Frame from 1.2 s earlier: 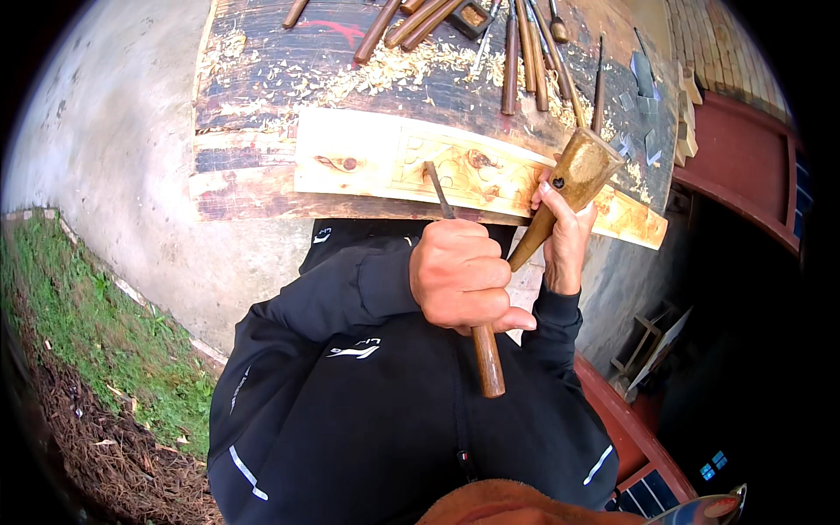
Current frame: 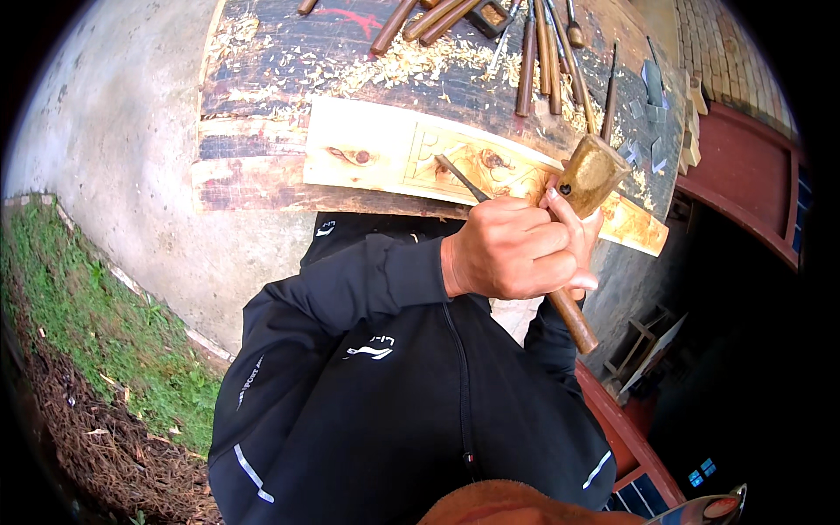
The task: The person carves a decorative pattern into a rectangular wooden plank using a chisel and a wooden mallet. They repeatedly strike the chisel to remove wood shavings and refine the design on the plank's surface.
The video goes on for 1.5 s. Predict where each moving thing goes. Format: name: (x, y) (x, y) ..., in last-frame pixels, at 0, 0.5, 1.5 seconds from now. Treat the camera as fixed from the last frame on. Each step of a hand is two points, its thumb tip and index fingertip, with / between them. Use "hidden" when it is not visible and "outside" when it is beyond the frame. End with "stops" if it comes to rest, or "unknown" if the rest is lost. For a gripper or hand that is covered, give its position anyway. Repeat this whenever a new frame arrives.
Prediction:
wooden-handled chisel: (524, 253) (536, 208) (521, 168)
wooden mallet: (579, 192) (727, 366) (775, 360)
left hand: (587, 280)/(537, 265) (607, 198)/(548, 210) (589, 155)/(538, 174)
right hand: (556, 192)/(559, 187) (739, 356)/(772, 349) unknown

